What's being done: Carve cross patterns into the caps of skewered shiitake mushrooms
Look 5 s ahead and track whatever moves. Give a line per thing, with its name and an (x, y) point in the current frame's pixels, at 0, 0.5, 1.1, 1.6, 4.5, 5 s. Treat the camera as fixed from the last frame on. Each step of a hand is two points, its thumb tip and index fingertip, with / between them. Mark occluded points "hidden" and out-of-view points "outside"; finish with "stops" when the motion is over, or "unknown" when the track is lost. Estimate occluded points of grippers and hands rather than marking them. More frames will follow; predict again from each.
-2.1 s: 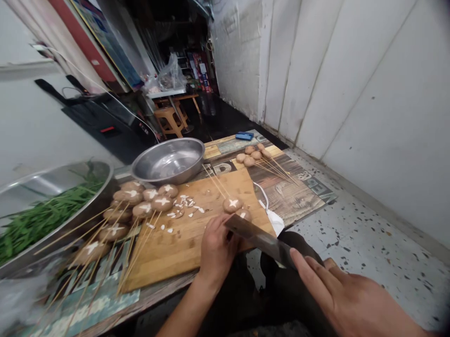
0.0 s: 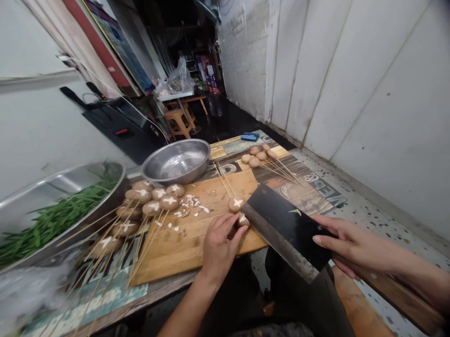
cleaver with wooden handle: (292, 232) (291, 231) (297, 238) (303, 228) hidden hidden
shiitake mushroom skewer: (236, 204) (236, 204) (238, 204) (239, 204) (158, 204) (158, 204)
shiitake mushroom skewer: (254, 162) (254, 162) (254, 162) (254, 162) (253, 163) (244, 163)
left hand: (244, 225)/(242, 215) (245, 225)/(242, 215) (247, 221)/(248, 214) (246, 215)/(251, 217) (275, 171)/(272, 176) (257, 177)/(259, 178)
right hand: (309, 237)/(296, 219) (309, 230)/(294, 221) (317, 236)/(297, 229) (327, 233)/(306, 222) unknown

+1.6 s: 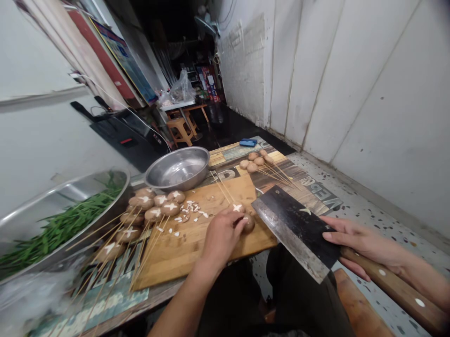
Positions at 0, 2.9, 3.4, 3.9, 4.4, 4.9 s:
cleaver with wooden handle: (299, 231) hidden hidden (312, 237) (260, 222) (259, 219)
shiitake mushroom skewer: (237, 209) (159, 210) stops
shiitake mushroom skewer: (252, 167) (254, 167) (246, 168) (224, 206) (221, 204) (221, 202)
left hand: (244, 219)/(248, 221) (272, 176)/(269, 180) (254, 182)/(256, 183) (226, 240)/(238, 232) (224, 208)/(226, 202) (225, 210)/(227, 202)

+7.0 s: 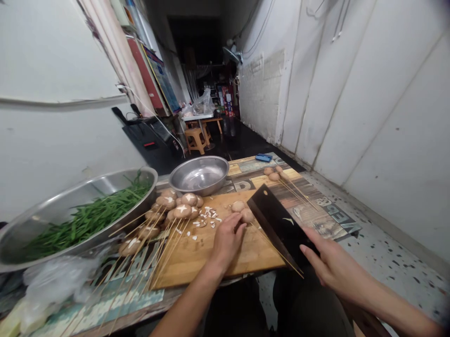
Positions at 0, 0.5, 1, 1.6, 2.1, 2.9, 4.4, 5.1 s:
cleaver with wooden handle: (283, 229) (269, 223) (266, 233) (261, 230) (286, 220) stops
left hand: (243, 222)/(245, 215) (245, 221)/(253, 217) (248, 223)/(255, 216) (243, 229)/(253, 222) (245, 226)/(251, 217) (244, 226)/(251, 217) (245, 214)/(246, 219) (247, 213)/(251, 215)
right hand: (301, 245)/(290, 231) (322, 257)/(288, 232) (314, 266)/(283, 243) (303, 260)/(275, 238) (302, 225)/(288, 212) (301, 224)/(289, 212) (303, 226)/(292, 223) (304, 220)/(290, 218)

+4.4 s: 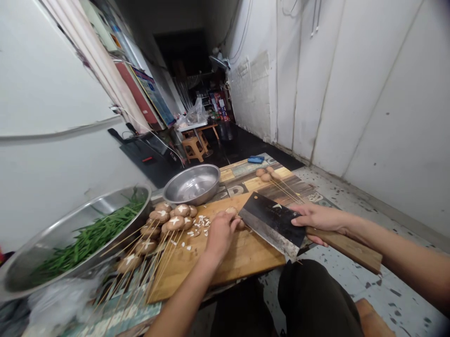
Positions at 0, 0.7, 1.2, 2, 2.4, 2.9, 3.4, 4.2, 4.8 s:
cleaver with wooden handle: (276, 225) (274, 223) (279, 222) (293, 238) (297, 228) (292, 241) (282, 247) (282, 244) (278, 235)
shiitake mushroom skewer: (239, 222) (240, 223) (240, 219) (244, 225) (247, 227) (239, 230) (239, 231) (242, 230) (242, 229)
left hand: (237, 219)/(239, 224) (238, 218)/(243, 220) (233, 211)/(235, 215) unknown
right hand: (289, 226)/(281, 224) (289, 220)/(279, 219) (296, 219)/(284, 219) (312, 246)/(311, 228) (314, 244)/(316, 225) (311, 258)/(304, 238) (298, 262)/(297, 240) (295, 247)/(293, 231) (291, 236)/(287, 225)

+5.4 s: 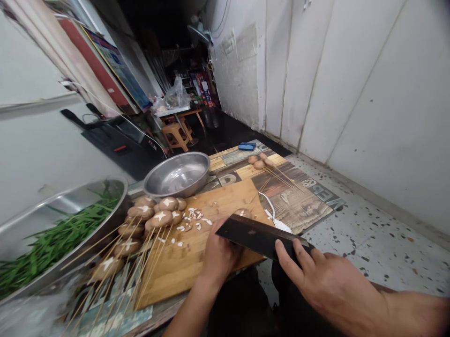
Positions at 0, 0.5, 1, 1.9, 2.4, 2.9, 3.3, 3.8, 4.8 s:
cleaver with wooden handle: (259, 238) (255, 236) (265, 219) (274, 224) (279, 227) (263, 223) (257, 237) (256, 240) (284, 225)
left hand: (239, 232)/(242, 224) (239, 232)/(242, 222) (238, 228)/(238, 218) (235, 228)/(238, 215) (234, 228)/(238, 215) (242, 228)/(240, 221) (240, 232)/(241, 223) (240, 231)/(241, 226) (240, 227)/(237, 217)
right hand: (308, 270)/(278, 247) (299, 266)/(271, 245) (309, 250)/(279, 223) unknown

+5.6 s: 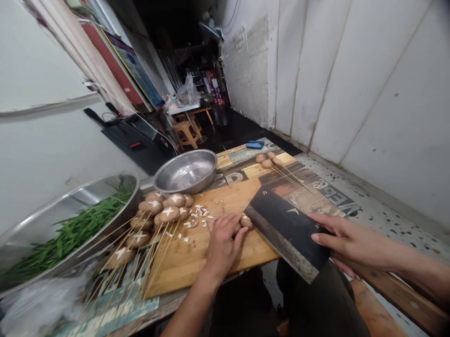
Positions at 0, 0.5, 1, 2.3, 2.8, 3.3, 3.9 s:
cleaver with wooden handle: (290, 232) (284, 229) (283, 228) (283, 201) (279, 237) (281, 241) (273, 234)
shiitake mushroom skewer: (243, 223) (243, 223) (242, 222) (235, 225) (237, 230) stops
left hand: (244, 227)/(244, 218) (244, 227)/(245, 218) (244, 226)/(244, 216) (224, 223)/(229, 211) (240, 236)/(235, 221) (239, 234)/(236, 221) (239, 233)/(237, 224)
right hand: (308, 239)/(296, 219) (301, 230)/(287, 222) (300, 229)/(287, 225) (297, 215)/(292, 194) (299, 256)/(287, 228) (300, 250)/(292, 226) (289, 240)/(280, 221)

